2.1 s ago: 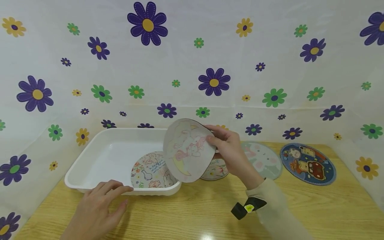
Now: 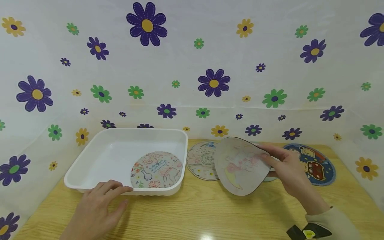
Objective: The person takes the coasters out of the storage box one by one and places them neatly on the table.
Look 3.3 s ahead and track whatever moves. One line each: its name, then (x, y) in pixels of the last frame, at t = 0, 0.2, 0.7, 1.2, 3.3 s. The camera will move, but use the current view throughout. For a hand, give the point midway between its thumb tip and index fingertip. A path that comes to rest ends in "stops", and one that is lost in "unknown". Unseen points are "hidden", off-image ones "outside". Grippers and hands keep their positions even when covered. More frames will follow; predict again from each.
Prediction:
pale round coaster with bunny and moon: (242, 165) (246, 168) (256, 175) (267, 181) (302, 207)
right hand: (248, 148) (253, 151) (263, 159) (275, 169) (314, 197)

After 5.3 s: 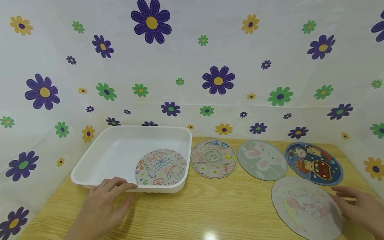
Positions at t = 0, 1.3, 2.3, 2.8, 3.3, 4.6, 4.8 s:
right hand: (319, 189) (281, 178) (255, 170) (245, 166) (234, 161) (205, 157) (201, 157)

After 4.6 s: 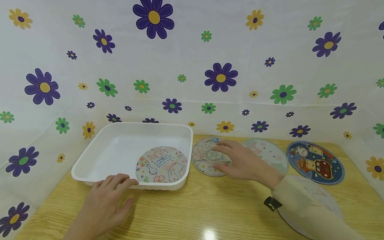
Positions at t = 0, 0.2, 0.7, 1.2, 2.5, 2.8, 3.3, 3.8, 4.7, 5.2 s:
right hand: (206, 155) (202, 155) (194, 154) (181, 155) (162, 152) (160, 150) (162, 156) (163, 157) (165, 151) (165, 152)

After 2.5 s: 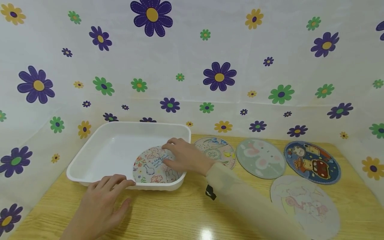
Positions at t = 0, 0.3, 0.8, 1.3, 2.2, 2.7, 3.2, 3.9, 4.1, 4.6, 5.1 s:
right hand: (159, 152) (157, 149) (160, 156) (160, 157) (162, 151) (163, 151) (160, 150) (158, 150) (158, 149) (154, 147) (151, 144)

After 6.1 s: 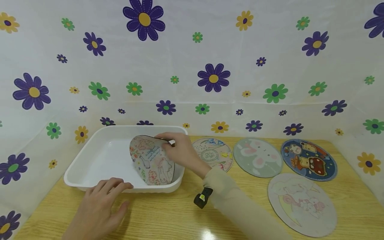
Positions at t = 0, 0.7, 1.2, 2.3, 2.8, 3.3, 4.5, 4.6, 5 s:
round coaster with rabbit and flower doodles: (153, 159) (162, 157) (170, 154) (185, 153) (191, 154) (198, 157) (216, 164) (217, 165) (225, 169)
right hand: (156, 139) (169, 138) (178, 136) (195, 135) (202, 137) (209, 140) (227, 148) (228, 149) (235, 151)

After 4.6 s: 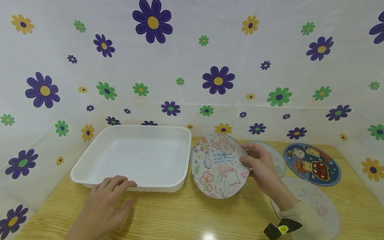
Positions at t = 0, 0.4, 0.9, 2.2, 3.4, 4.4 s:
round coaster with rabbit and flower doodles: (220, 166) (228, 170) (237, 180) (245, 201) (244, 205) (243, 205)
right hand: (231, 150) (238, 153) (245, 162) (254, 181) (254, 185) (262, 184)

